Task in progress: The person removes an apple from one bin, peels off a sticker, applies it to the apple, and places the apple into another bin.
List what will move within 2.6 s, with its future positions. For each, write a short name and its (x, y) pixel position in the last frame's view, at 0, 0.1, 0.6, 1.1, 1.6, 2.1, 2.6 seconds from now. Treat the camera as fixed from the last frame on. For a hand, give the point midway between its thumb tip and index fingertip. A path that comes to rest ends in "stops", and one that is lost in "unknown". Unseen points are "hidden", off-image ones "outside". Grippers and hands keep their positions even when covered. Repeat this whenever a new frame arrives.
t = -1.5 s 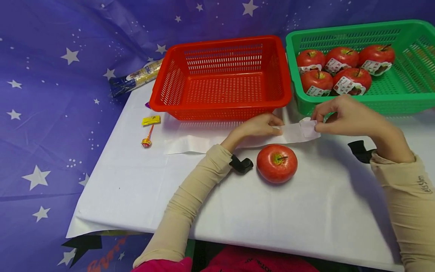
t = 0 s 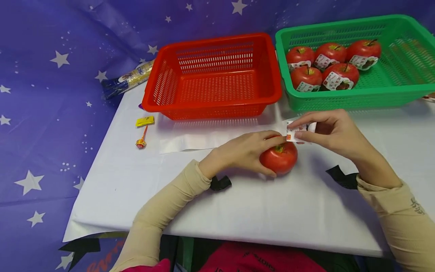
red apple: (279, 157) (279, 151) (275, 143) stops
white printed sticker: (300, 131) (299, 133) (289, 138) (284, 140) (289, 140) (285, 140) (282, 143)
left hand: (282, 157) (282, 150) (279, 146) (281, 145) (284, 140) (280, 138) (279, 139)
right hand: (294, 132) (292, 133) (285, 136) (285, 136) (286, 136) (293, 137) (292, 132)

